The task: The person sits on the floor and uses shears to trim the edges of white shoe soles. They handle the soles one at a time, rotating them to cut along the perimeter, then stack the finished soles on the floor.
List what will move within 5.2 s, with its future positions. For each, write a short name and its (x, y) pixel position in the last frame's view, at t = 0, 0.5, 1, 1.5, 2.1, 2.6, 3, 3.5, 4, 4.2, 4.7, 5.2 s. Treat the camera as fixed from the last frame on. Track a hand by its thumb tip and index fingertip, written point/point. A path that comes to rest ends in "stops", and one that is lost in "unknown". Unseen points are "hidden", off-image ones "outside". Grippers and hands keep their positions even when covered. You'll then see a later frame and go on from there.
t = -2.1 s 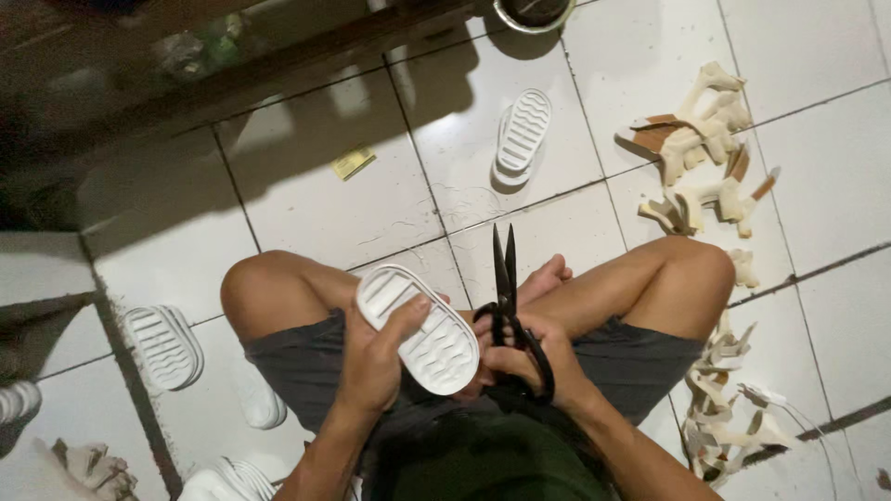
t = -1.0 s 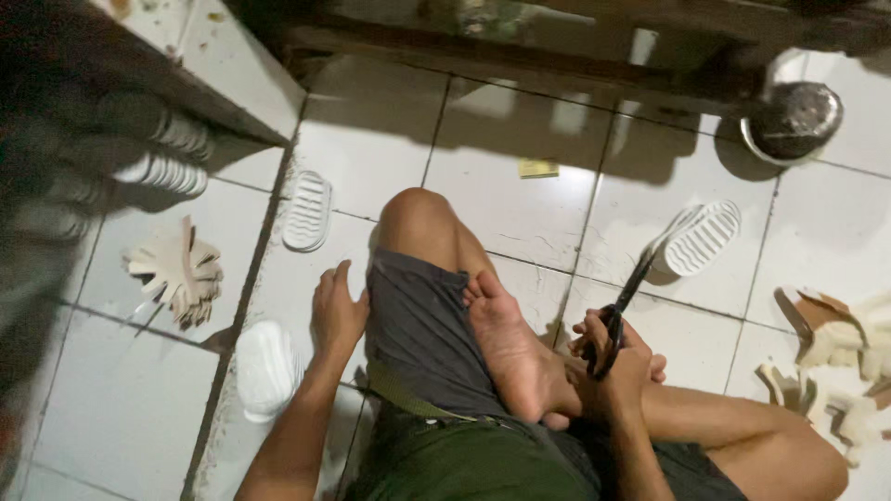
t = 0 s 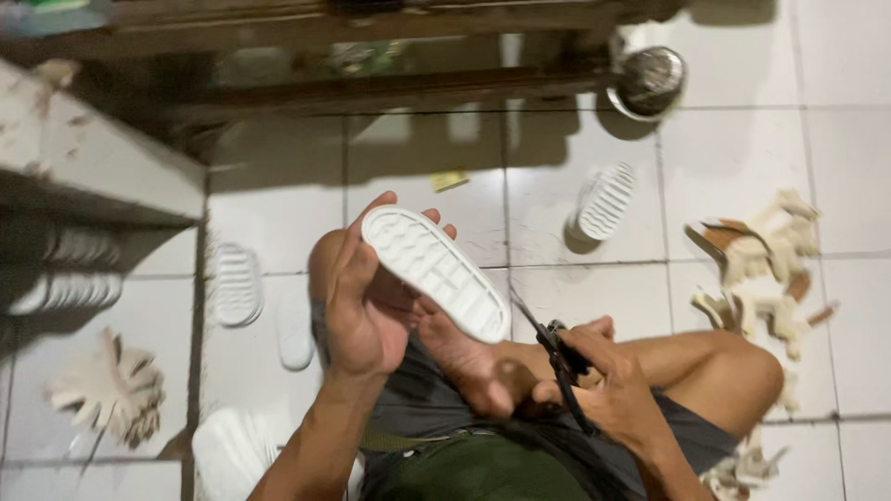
black shears: (554, 351) (590, 349) (589, 342) (607, 349) (619, 349) (626, 343) (606, 348) (619, 298) (611, 358) (611, 362) (597, 361) (600, 321)
white shoe sole: (436, 273) (509, 323) (505, 372) (485, 394) (487, 405) (463, 380) (505, 382) (494, 360) (441, 333) (448, 329) (476, 327) (494, 346)
left hand: (364, 249)/(394, 200) (512, 300)/(520, 245) (510, 317)/(534, 284) (520, 314)/(560, 349) (529, 312)/(561, 360) (524, 280)/(580, 333) (518, 287)/(565, 331) (590, 382)/(586, 314) (536, 380)/(542, 291) (546, 380)/(553, 305) (544, 385)/(539, 296) (547, 398)/(561, 311)
right hand: (537, 394)/(558, 335) (594, 388)/(610, 355) (601, 372)/(620, 359) (604, 384)/(644, 364) (622, 390)/(658, 354) (609, 378)/(632, 342) (618, 383)/(651, 352) (596, 336)/(581, 342) (599, 407)/(642, 369) (612, 401)/(645, 382) (599, 396)/(633, 382) (576, 376)/(555, 345)

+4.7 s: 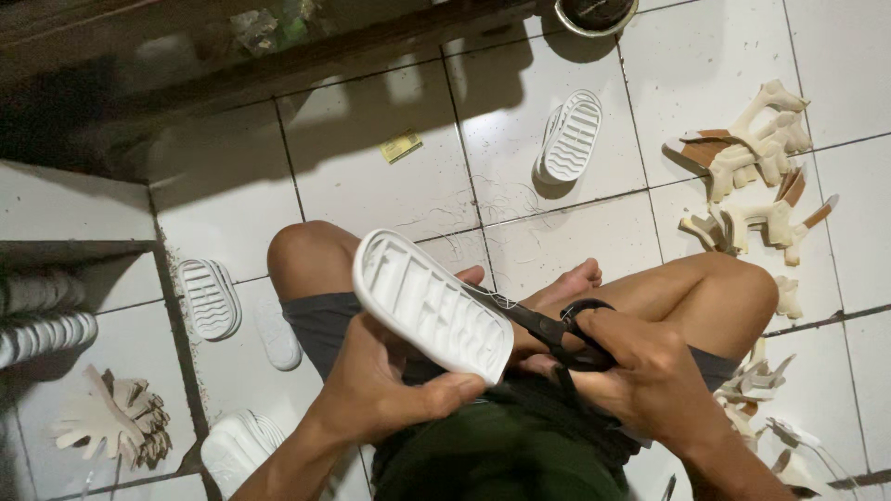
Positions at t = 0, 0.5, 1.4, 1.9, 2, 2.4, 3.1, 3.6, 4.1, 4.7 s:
black shears: (547, 331) (543, 288) (545, 340) (521, 328) (518, 323) (510, 316) (525, 314) (537, 303) (543, 326) (548, 332)
white shoe sole: (433, 308) (452, 324) (465, 309) (458, 324) (454, 322) (456, 337) (445, 399) (396, 393) (362, 317) (383, 323)
left hand: (463, 386)/(462, 278) (470, 398)/(486, 292) (411, 308)/(409, 226) (423, 328)/(408, 249) (418, 327)/(404, 249) (410, 329)/(405, 255) (386, 309)/(442, 307) (428, 285)/(477, 323) (443, 328)/(451, 287) (459, 344)/(426, 268)
right hand: (552, 368)/(586, 348) (524, 352)/(500, 321) (538, 386)/(568, 349) (538, 353)/(551, 330) (530, 348)/(546, 326) (531, 345)/(543, 316) (552, 341)/(567, 312) (519, 350)/(514, 327) (523, 370)/(528, 332) (550, 376)/(580, 345)

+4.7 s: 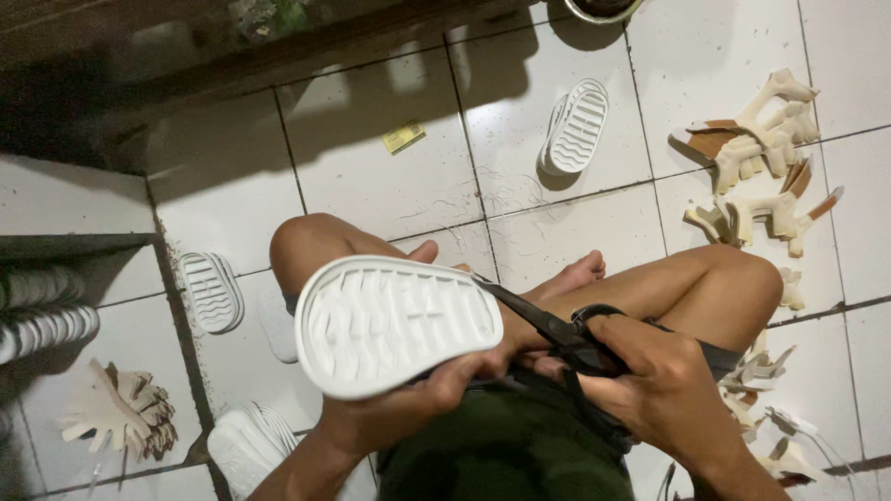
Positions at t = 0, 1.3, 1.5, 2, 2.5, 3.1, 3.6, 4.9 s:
black shears: (560, 331) (529, 298) (527, 294) (512, 303) (600, 215) (516, 265) (502, 288) (520, 315)
white shoe sole: (397, 324) (457, 306) (467, 302) (443, 292) (547, 178) (598, 155) stops
white shoe sole: (210, 292) (210, 292) (210, 292) (210, 292) (210, 292) (210, 292) (222, 271) (451, 294)
left hand: (473, 346)/(441, 270) (464, 319)/(472, 290) (422, 292)/(435, 243) (407, 265)/(426, 240) (393, 248)/(393, 224) (209, 305)/(194, 297) (171, 260)/(143, 257) (397, 303)/(388, 228)
right hand: (562, 375)/(593, 345) (501, 344)/(495, 335) (503, 336)/(496, 337) (495, 343)/(490, 337) (568, 224)/(558, 230) (505, 292)/(502, 289) (491, 304)/(490, 313) (533, 347)/(545, 323)

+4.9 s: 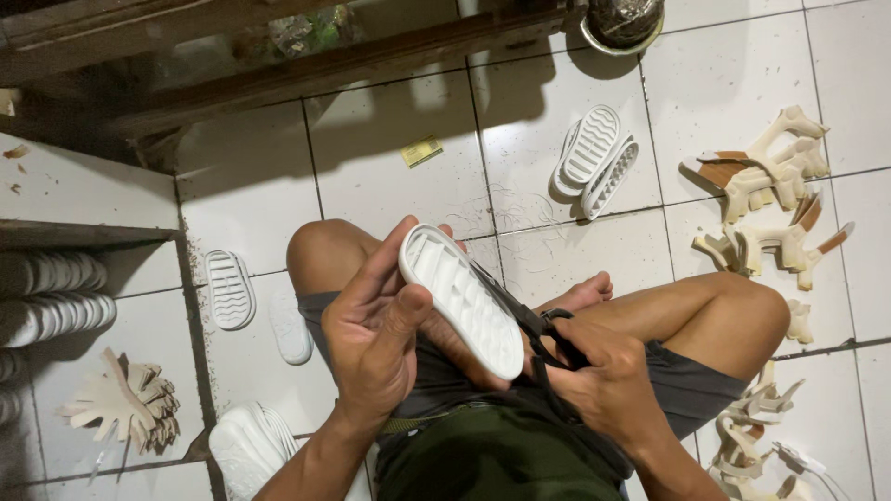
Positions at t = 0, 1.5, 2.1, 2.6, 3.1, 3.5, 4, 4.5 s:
black shears: (529, 323) (547, 330) (555, 338) (574, 283) (579, 347) (581, 347) (577, 354) (540, 331)
white shoe sole: (462, 301) (458, 406) (426, 414) (454, 378) (379, 344) (401, 322) (428, 304) (472, 366)
left hand: (417, 297)/(411, 228) (430, 309)/(488, 333) (442, 296)/(493, 343) (525, 335)/(543, 328) (505, 362)/(456, 271) (497, 379)/(450, 269) (502, 379)/(476, 281) (480, 456)/(522, 368)
right hand: (540, 355)/(553, 332) (551, 360)/(590, 340) (555, 377)/(595, 353) (557, 344)/(540, 345) (572, 393)/(606, 338) (576, 392)/(613, 342) (572, 400)/(606, 362) (569, 372)/(580, 335)

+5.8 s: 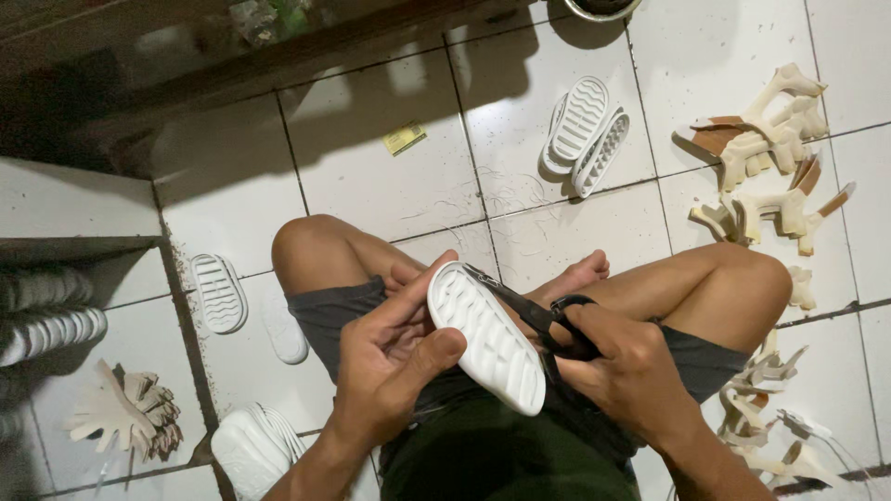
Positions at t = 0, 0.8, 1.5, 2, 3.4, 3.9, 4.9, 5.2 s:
black shears: (536, 317) (545, 318) (555, 324) (558, 323) (564, 326) (548, 318) (551, 301) (550, 301)
white shoe sole: (486, 338) (472, 394) (457, 397) (451, 402) (380, 330) (423, 316) (451, 326) (444, 343)
left hand: (455, 336)/(448, 261) (428, 323)/(473, 289) (436, 316)/(485, 336) (449, 312)/(486, 349) (463, 362)/(421, 239) (476, 366)/(461, 287) (417, 279)/(483, 279) (398, 292)/(485, 304)
right hand: (555, 352)/(566, 318) (551, 350)/(592, 335) (555, 362)/(595, 336) (559, 364)/(594, 322) (555, 374)/(593, 316) (563, 354)/(588, 319) (552, 349)/(580, 291) (571, 342)/(593, 301)

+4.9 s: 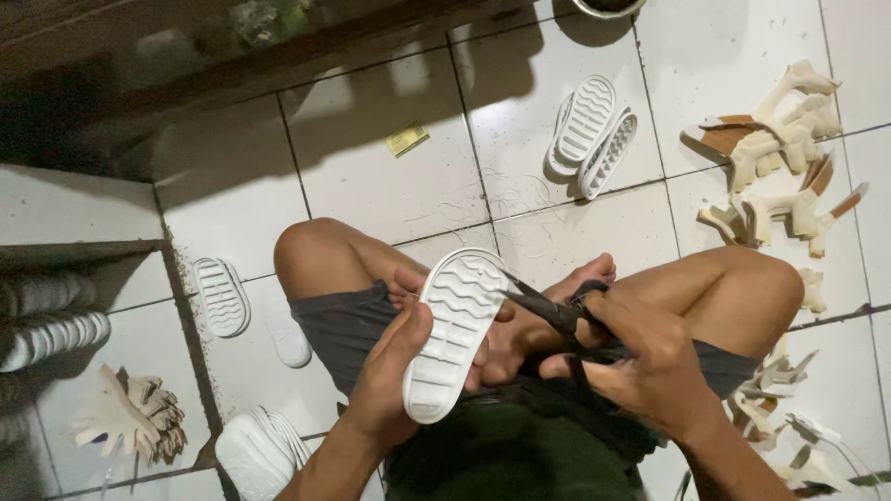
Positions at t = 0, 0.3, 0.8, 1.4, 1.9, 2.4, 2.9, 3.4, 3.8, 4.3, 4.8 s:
black shears: (557, 315) (556, 314) (655, 291) (825, 309) (733, 201) (496, 281) (491, 294) (508, 326) (574, 331) (555, 318) (555, 313)
white shoe sole: (608, 154) (608, 154) (608, 154) (689, 144) (632, 109) hidden hidden hidden hidden hidden hidden
white shoe sole: (454, 334) (447, 353) (542, 330) (675, 283) (640, 170) (591, 129) stops
white shoe sole: (220, 296) (220, 296) (220, 296) (220, 296) (220, 296) (220, 296) (220, 296) (368, 253) (480, 273) (481, 300) (484, 343)
left hand: (418, 295)/(486, 293) (399, 309)/(488, 320) (487, 255)/(527, 286) (687, 141)/(684, 108) (604, 127)/(584, 101) (239, 325)/(236, 309) (253, 328)/(206, 309) (184, 309)/(228, 225) (421, 320)/(428, 215) (438, 337)/(446, 245) (441, 352)/(473, 278)
right hand: (557, 364)/(586, 304) (577, 356)/(600, 315) (620, 326)/(614, 320) (773, 310)/(758, 306) (701, 192)/(690, 198) (482, 297)/(482, 300) (483, 315)/(481, 326) (499, 373)/(513, 319) (571, 383)/(599, 353) (568, 357)/(588, 327) (570, 354)/(589, 337)

